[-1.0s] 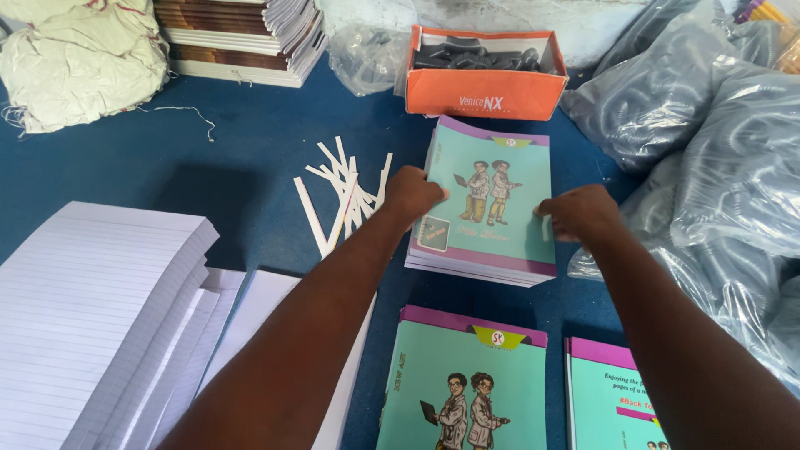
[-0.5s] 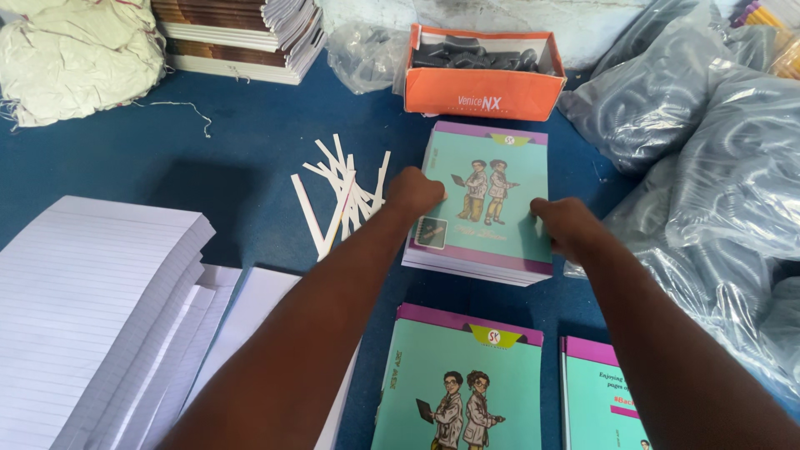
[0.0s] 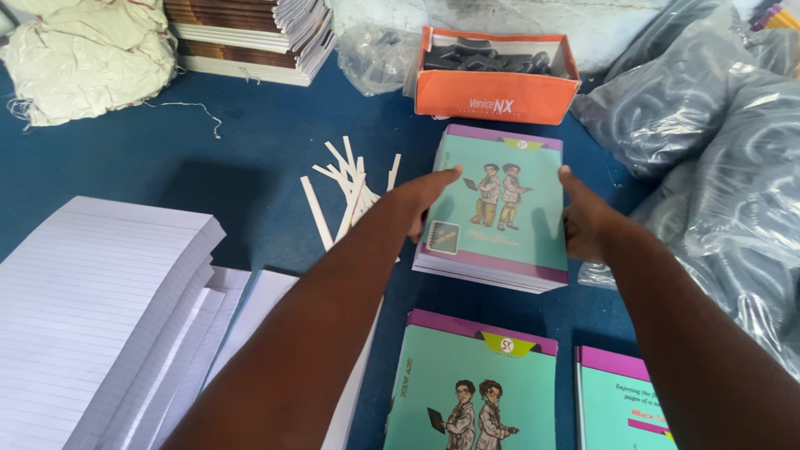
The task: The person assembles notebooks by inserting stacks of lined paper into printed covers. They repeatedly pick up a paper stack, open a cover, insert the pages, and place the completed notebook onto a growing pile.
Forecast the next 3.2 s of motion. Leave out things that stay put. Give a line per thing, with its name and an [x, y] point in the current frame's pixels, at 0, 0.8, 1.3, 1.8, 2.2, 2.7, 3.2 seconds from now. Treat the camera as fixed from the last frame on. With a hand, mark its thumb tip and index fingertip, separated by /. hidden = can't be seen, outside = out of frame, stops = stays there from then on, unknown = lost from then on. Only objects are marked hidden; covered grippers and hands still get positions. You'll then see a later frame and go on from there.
left hand: [461, 170]/[446, 194] [467, 176]/[453, 186] [436, 181]/[437, 207] [443, 189]/[428, 217] [445, 192]/[426, 222] [399, 217]/[389, 242] [396, 376]/[379, 351]
right hand: [561, 170]/[538, 219] [554, 165]/[531, 204] [588, 191]/[551, 242] [574, 205]/[537, 256] [578, 209]/[544, 256] [611, 238]/[595, 277] [639, 381]/[597, 376]

